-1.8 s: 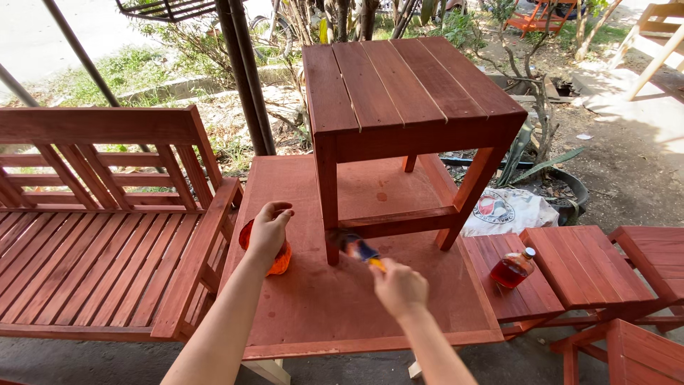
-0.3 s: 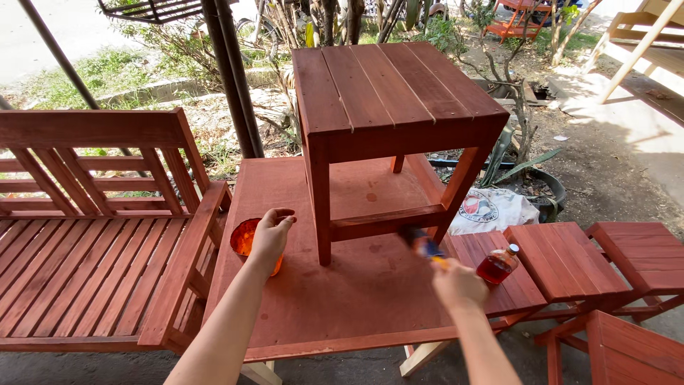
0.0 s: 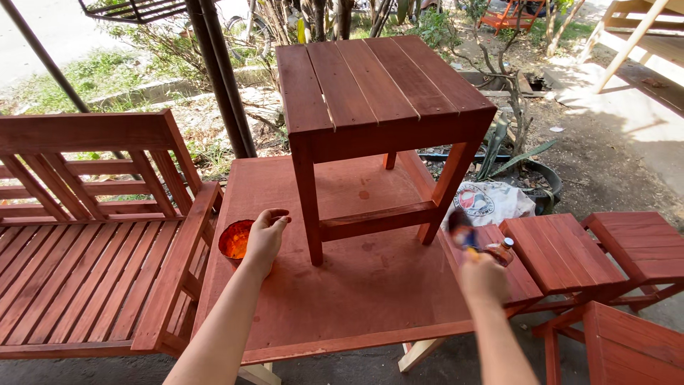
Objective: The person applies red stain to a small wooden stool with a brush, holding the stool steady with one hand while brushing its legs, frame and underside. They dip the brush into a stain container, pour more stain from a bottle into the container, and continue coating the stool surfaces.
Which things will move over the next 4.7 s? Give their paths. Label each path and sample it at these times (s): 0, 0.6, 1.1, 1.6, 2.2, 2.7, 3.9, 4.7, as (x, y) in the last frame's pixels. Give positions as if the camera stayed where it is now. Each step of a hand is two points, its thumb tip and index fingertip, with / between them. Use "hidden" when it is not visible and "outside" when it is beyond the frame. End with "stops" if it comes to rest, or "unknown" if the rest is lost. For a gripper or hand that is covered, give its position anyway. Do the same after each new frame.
red wooden stool: (382, 130) (382, 130) (382, 130) (370, 137) (364, 138) (361, 138) (383, 134) (369, 133)
paintbrush with yellow handle: (468, 241) (330, 263) (437, 227) (435, 202) (321, 116) (334, 113) (487, 103) (472, 101)
left hand: (285, 217)/(288, 212) (293, 211)/(296, 206) (272, 180)/(278, 175) (289, 116)/(305, 119) (303, 92)/(329, 99) (315, 87)/(340, 100) (369, 146)/(368, 145) (346, 159)/(348, 156)
right hand: (470, 251)/(478, 262) (336, 279)/(346, 284) (448, 246)/(443, 253) (395, 216)/(410, 222) (308, 158)/(333, 132) (316, 160)/(348, 129) (461, 148)/(519, 111) (448, 132)/(494, 113)

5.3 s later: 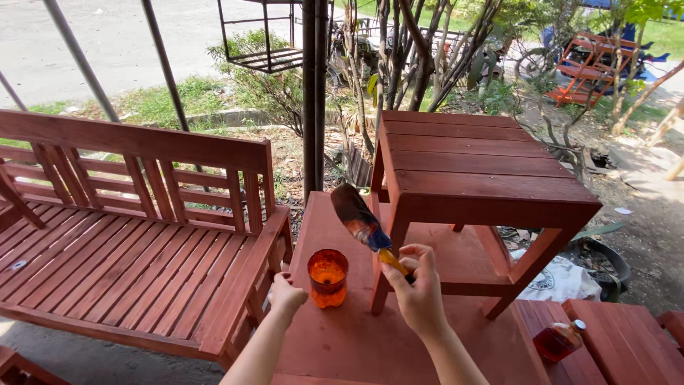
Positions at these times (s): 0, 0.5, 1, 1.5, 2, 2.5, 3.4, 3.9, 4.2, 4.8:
paintbrush with yellow handle: (376, 238) (392, 261) (401, 254) (330, 288) (328, 292) hidden hidden hidden hidden (336, 280)
orange plastic stain cup: (328, 278) (334, 274) (324, 252) (327, 283) (322, 292) stops
glass stain bottle: (558, 341) (558, 341) (558, 341) (558, 341) (558, 341) (558, 341) (558, 341) (558, 341) (566, 343) (614, 334)
small white bottle cap: (579, 325) (579, 325) (579, 325) (579, 325) (579, 325) (579, 325) (579, 325) (579, 325) (579, 321) (631, 313)
left hand: (306, 294)/(287, 270) (349, 296)/(325, 261) (333, 273)/(310, 237) (332, 314)/(312, 265) (326, 317)/(313, 273) (361, 289)/(353, 261) (575, 336)/(577, 316) (566, 332)/(562, 304) (568, 333)/(558, 319) (617, 327)/(598, 314)
right hand: (389, 264)/(402, 253) (409, 293)/(413, 283) (426, 281)/(424, 268) (347, 294)/(343, 285) (345, 294)/(331, 279) (425, 283)/(435, 294) (638, 355)/outside (596, 350)/(627, 324) (579, 355)/(607, 329) (589, 333)/(604, 309)

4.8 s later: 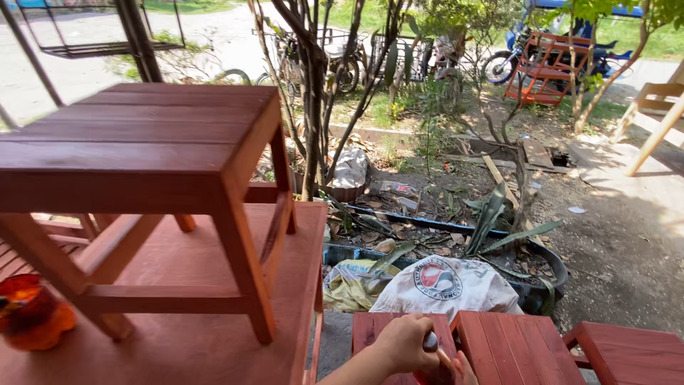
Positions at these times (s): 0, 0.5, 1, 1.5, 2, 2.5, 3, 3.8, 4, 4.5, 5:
glass stain bottle: (436, 367) (336, 378) (127, 379) (4, 361) (30, 350) (7, 348) (7, 347) (26, 353) (42, 353) (34, 357) (15, 364)
small white bottle cap: (430, 341) (303, 333) (107, 311) outside hidden hidden hidden (29, 281) (30, 292) (24, 296) (35, 305)
left hand: (439, 357)/(426, 339) (338, 345)/(326, 323) (96, 313)/(95, 316) outside/(10, 276) (14, 252)/(28, 255) (38, 262)/(52, 253) (52, 266)/(64, 266) (59, 287)/(72, 284) (58, 299)/(71, 295) (39, 308)/(61, 294) (53, 302)/(50, 302)
right hand: (428, 363)/(455, 330) outside/(350, 335) outside/(160, 331) outside/(48, 332) (14, 384)/(80, 337) outside/(49, 356) outside/(49, 355) outside/(60, 358) outside/(74, 357) (14, 382)/(66, 342) outside/(43, 353)

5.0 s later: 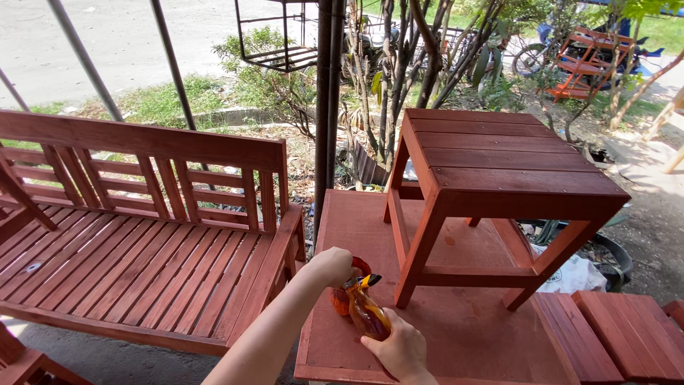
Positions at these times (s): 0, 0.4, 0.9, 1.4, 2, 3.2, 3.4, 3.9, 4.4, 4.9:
glass stain bottle: (369, 318) (418, 327) (531, 338) (657, 365) (673, 344) (577, 335) (575, 336) (590, 319) stops
small white bottle cap: (375, 276) (399, 282) (518, 297) (657, 322) (670, 305) (588, 323) (584, 324) (606, 310) stops
left hand: (359, 274)/(341, 275) (388, 287)/(399, 279) (513, 291)/(494, 289) (619, 324)/(631, 319) (667, 320)/(669, 286) (573, 305)/(558, 304) (571, 307)/(558, 306) (586, 301)/(585, 299) (511, 295)/(518, 299) (343, 313)/(315, 305)
right hand: (363, 340)/(377, 311) (409, 343)/(422, 312) (514, 356)/(532, 324) (632, 383)/(654, 353) (646, 361)/(671, 342) (561, 337)/(571, 325) (563, 343)/(571, 326) (613, 330)/(613, 316) (528, 274)/(518, 276) (380, 288)/(377, 268)

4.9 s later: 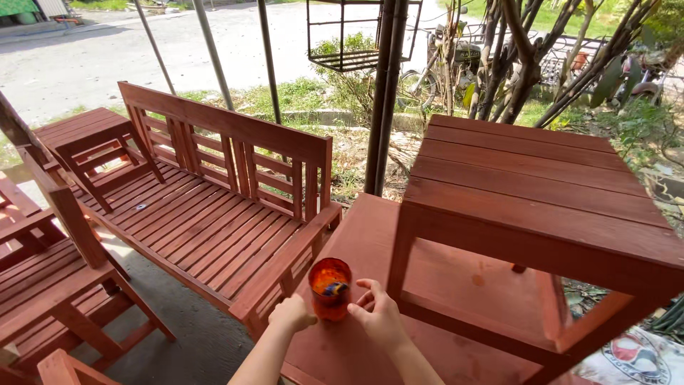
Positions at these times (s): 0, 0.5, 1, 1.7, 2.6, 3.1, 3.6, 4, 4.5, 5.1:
paintbrush with yellow handle: (332, 289) (345, 291) (343, 263) (337, 267) (306, 268) (344, 266) (373, 314) (361, 303) (350, 305) (338, 285)
orange plastic stain cup: (330, 290) (340, 294) (340, 264) (333, 266) (307, 257) (336, 266) (344, 300) (337, 300) stops
left hand: (318, 322)/(297, 304) (351, 322)/(340, 279) (352, 285)/(330, 243) (338, 266)/(325, 237) (320, 261)/(309, 233) (346, 296)/(339, 246) (353, 330)/(342, 286) (346, 330)/(339, 281) (346, 329)/(338, 289) (342, 332)/(341, 287)
right hand: (351, 308)/(359, 286) (352, 292)/(359, 286) (341, 267)/(359, 259) (343, 255)/(358, 257) (335, 286)/(325, 287) (370, 270)/(370, 267) (403, 321)/(406, 322) (381, 311)/(382, 311) (375, 318)/(378, 316) (352, 292)/(351, 290)

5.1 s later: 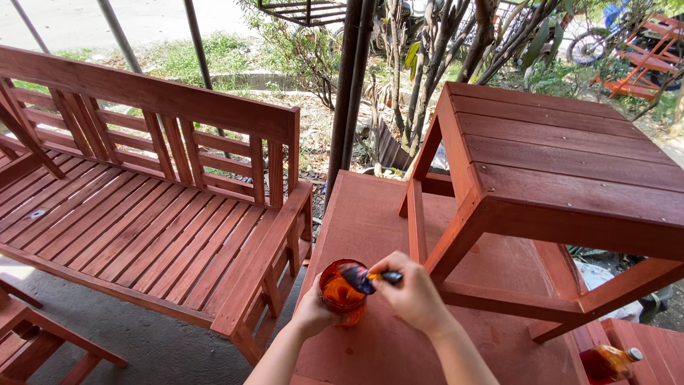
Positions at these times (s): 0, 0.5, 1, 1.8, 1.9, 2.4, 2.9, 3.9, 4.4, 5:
paintbrush with yellow handle: (367, 280) (350, 291) (376, 288) (532, 283) (525, 274) (680, 287) (622, 274) outside (560, 276) (535, 268)
left hand: (350, 319)/(338, 273) (350, 320)/(338, 273) (348, 318)/(334, 268) (347, 220)/(341, 219) (373, 220)/(364, 221) (412, 220)/(416, 199) (399, 216)/(396, 183) (389, 221)/(376, 185) (368, 222)/(357, 186) (354, 222)/(343, 185)
right hand: (373, 282)/(371, 280) (359, 309)/(356, 307) (393, 290)/(394, 290) (547, 307)/(559, 305) (536, 293)/(547, 290) outside (608, 295)/(614, 298) outside (547, 290)/(552, 296) (537, 283)/(541, 281)

